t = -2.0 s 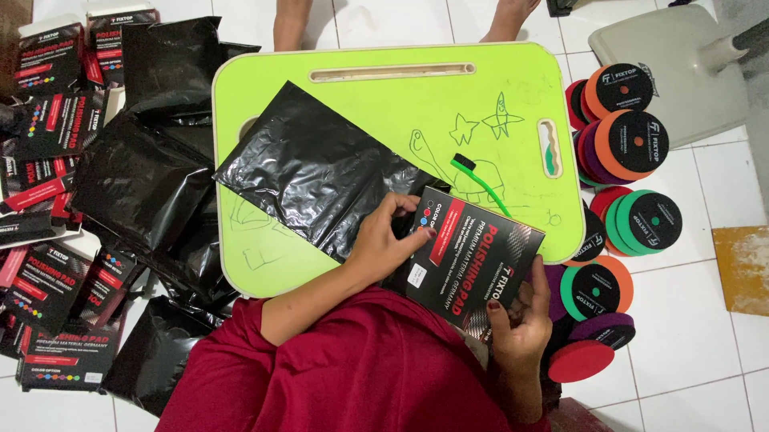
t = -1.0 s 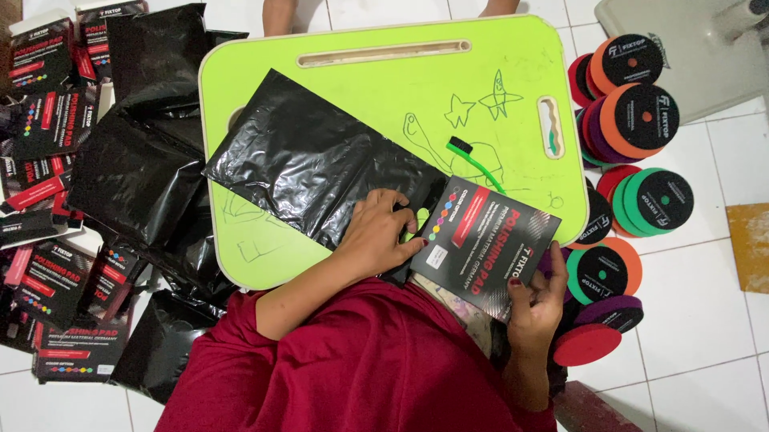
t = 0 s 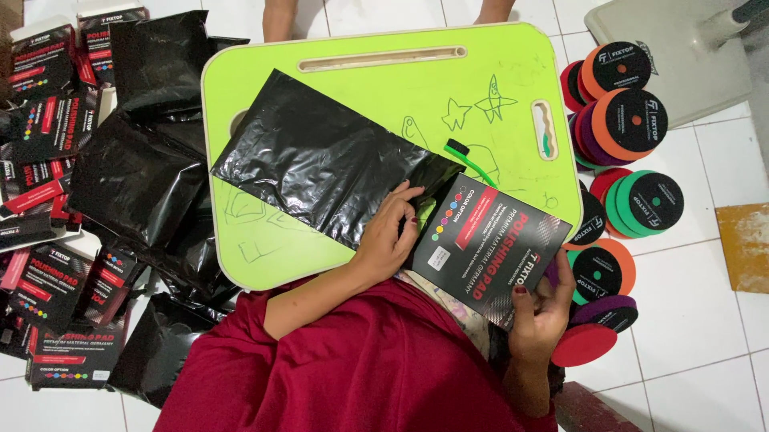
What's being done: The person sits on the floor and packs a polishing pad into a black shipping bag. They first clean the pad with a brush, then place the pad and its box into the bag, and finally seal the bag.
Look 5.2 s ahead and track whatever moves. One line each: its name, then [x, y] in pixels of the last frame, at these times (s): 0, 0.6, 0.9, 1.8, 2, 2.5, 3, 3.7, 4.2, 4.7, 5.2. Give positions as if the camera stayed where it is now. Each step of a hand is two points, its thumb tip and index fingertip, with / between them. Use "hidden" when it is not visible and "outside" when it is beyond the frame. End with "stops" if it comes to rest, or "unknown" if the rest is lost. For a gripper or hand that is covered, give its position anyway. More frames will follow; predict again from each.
black and red polishing pad box: [491, 250] [488, 252] [500, 262] [496, 247] [487, 241] [486, 246] [478, 252] [471, 262] [471, 265] [466, 262] [456, 261]
black plastic shipping bag: [329, 166] [334, 157] [337, 157] [337, 162] [332, 169] [331, 171] [326, 161] [321, 165] [319, 168] [320, 168] [293, 190]
left hand: [411, 218]/[411, 223] [419, 227]/[418, 232] [412, 219]/[415, 226] [425, 231]/[422, 236] [425, 230]/[420, 234] [420, 229]/[418, 233] [421, 232]/[418, 238] [430, 241]/[414, 226] [424, 238]/[407, 219] [411, 231]/[408, 234] [394, 234]/[391, 240]
right hand: [519, 288]/[561, 254] [524, 285]/[559, 249] [543, 292]/[574, 253] [544, 278]/[571, 243] [536, 271]/[545, 239] [515, 280]/[525, 253] [496, 293]/[511, 270] [494, 300]/[507, 270] [499, 301]/[513, 270] [491, 297]/[506, 267] [483, 298]/[497, 268]

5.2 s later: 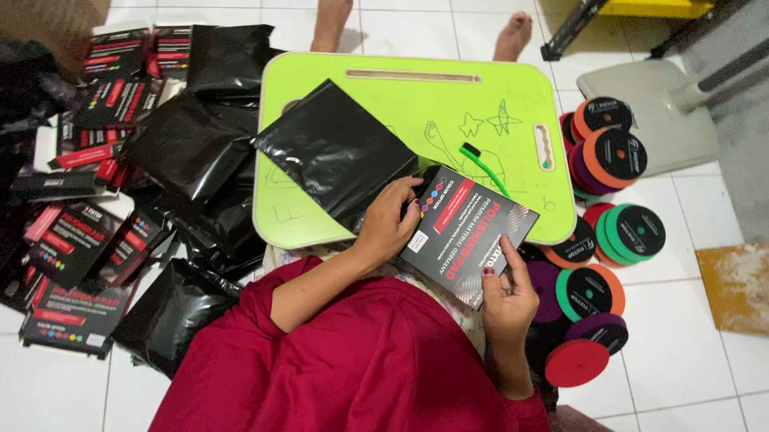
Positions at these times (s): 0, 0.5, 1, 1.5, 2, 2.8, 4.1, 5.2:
black and red polishing pad box: [466, 235] [440, 233] [440, 231] [458, 220] [448, 209] [446, 223] [441, 225] [413, 234]
black plastic shipping bag: [338, 151] [317, 146] [298, 151] [314, 158] [307, 167] [310, 172] [312, 135] [409, 142]
left hand: [417, 201]/[413, 205] [385, 194]/[397, 186] [379, 185]/[395, 164] [385, 222]/[411, 181] [379, 243]/[406, 190] [385, 226]/[407, 182] [389, 226]/[409, 181] [359, 178]/[362, 182]
right hand: [488, 270]/[502, 242] [461, 270]/[474, 239] [463, 271]/[476, 241] [506, 238]/[511, 203] [488, 228]/[494, 201] [456, 261]/[471, 233] [438, 286]/[456, 263] [427, 282]/[416, 267]

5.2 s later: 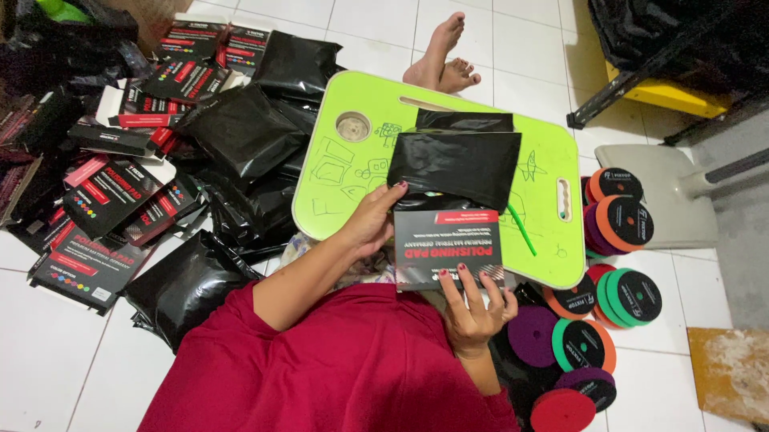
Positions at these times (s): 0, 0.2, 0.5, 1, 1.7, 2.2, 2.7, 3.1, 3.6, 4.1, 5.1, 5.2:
black and red polishing pad box: [447, 244] [434, 241] [418, 271] [418, 288] [418, 293] [418, 289] [419, 296] [422, 298] [424, 299] [423, 300] [480, 245] [498, 245]
black plastic shipping bag: [457, 163] [440, 159] [446, 191] [442, 213] [440, 214] [439, 222] [446, 227] [451, 231] [447, 226] [450, 232] [486, 177] [503, 162]
left hand: [406, 186]/[407, 191] [396, 189]/[402, 184] [388, 207]/[396, 200] [388, 234]/[395, 225] [395, 245]/[399, 234] [399, 254]/[401, 238] [394, 257]/[391, 246] [394, 238]/[398, 227] [402, 244]/[394, 239] [395, 230]/[396, 222] [412, 209]/[408, 192] [427, 206]/[416, 188]
right hand: [453, 290]/[443, 275] [441, 282]/[428, 271] [491, 260]/[505, 240] [476, 261]/[486, 247] [456, 276]/[460, 262] [453, 275]/[459, 277] [507, 278]/[492, 262] [472, 281]/[484, 254] [472, 291]/[476, 260] [470, 296]/[475, 262] [475, 288]/[510, 252] [477, 272]/[515, 248]

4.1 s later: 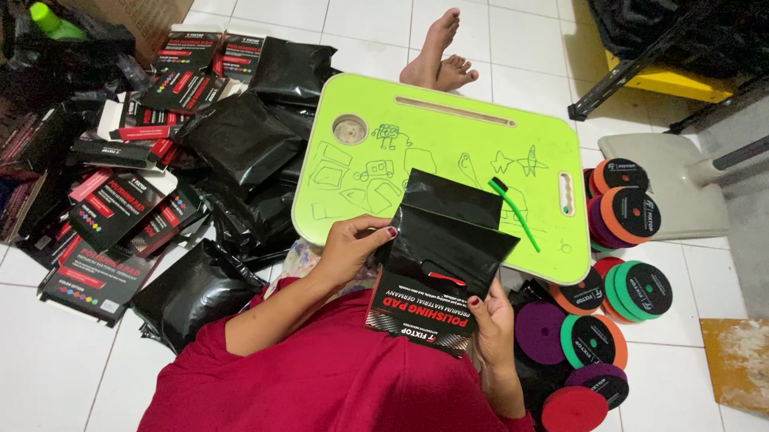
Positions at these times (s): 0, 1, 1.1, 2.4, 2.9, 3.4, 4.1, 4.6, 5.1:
black and red polishing pad box: [424, 302] [479, 246] [497, 244] [437, 294] [456, 268] [451, 246] [451, 188] [462, 196] [446, 246]
black plastic shipping bag: [448, 233] [484, 175] [498, 160] [450, 189] [465, 193] [462, 172] [442, 124] [453, 133] [424, 161]
left hand: [393, 232]/[394, 225] [410, 211]/[405, 193] [424, 208]/[414, 189] [419, 240]/[422, 230] [433, 230]/[434, 203] [432, 215]/[426, 190] [423, 165]/[410, 142] [422, 164]/[427, 160] [410, 173]/[397, 149]
right hand: [470, 297]/[476, 262] [475, 289]/[510, 251] [477, 272]/[515, 247] [498, 282]/[507, 267] [523, 268]/[518, 263] [526, 229]/[520, 232] [478, 200]/[513, 180] [490, 203]/[526, 189] [487, 258]/[506, 240]

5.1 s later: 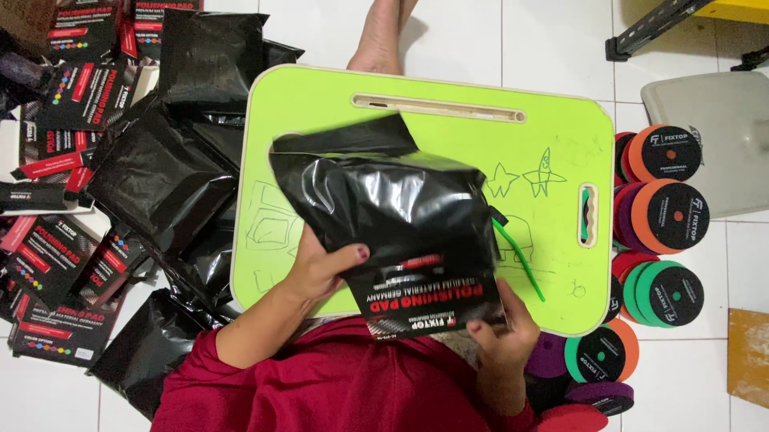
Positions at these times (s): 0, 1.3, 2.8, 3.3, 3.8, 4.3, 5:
black plastic shipping bag: [390, 204] [421, 229] [428, 222] [420, 224] [434, 226] [449, 231] [443, 252]
left hand: [364, 251]/[348, 205] [390, 255]/[371, 195] [373, 268]/[391, 230] [375, 292]/[391, 234] [347, 242]/[383, 219] [389, 258]/[407, 236] [400, 253]/[416, 247]
right hand: [474, 324]/[501, 284] [450, 348]/[493, 281] [488, 306]/[479, 299] [489, 272]/[496, 275] [485, 347]/[481, 318] [420, 305]/[429, 293] [442, 347]/[459, 362]

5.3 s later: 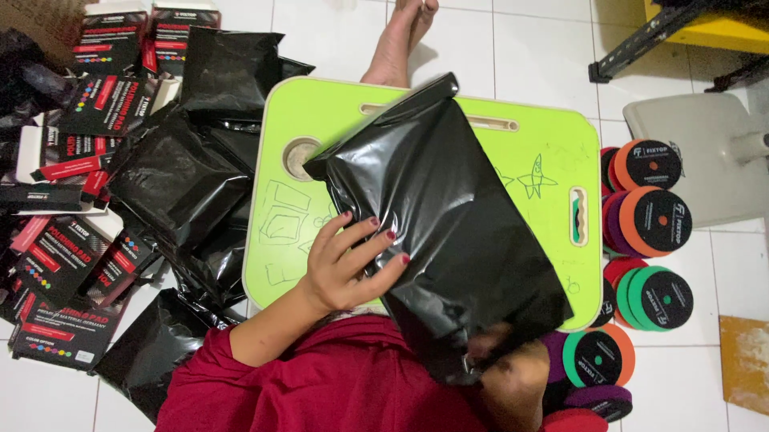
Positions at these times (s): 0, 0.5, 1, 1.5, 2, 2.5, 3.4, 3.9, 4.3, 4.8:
black plastic shipping bag: [439, 234] [470, 247] [482, 269] [446, 195] [454, 218] [498, 242] [440, 324] [426, 323] [420, 328] [426, 332]
left hand: [398, 254]/[402, 262] [426, 315]/[431, 317] [439, 293]/[436, 276] [390, 201]/[386, 187] [399, 227]/[399, 231] [408, 268]/[409, 270] [370, 275]/[401, 263] [395, 298]/[428, 280] [394, 299]/[423, 282] [395, 303]/[424, 290]
right hand: [471, 356]/[471, 351] [499, 341]/[500, 336] [568, 315]/[574, 313] [471, 263]/[504, 207] [504, 272]/[512, 221] [573, 302]/[588, 238] [567, 344]/[604, 314] [519, 333]/[514, 332] [524, 326]/[558, 316] [546, 343]/[571, 302]

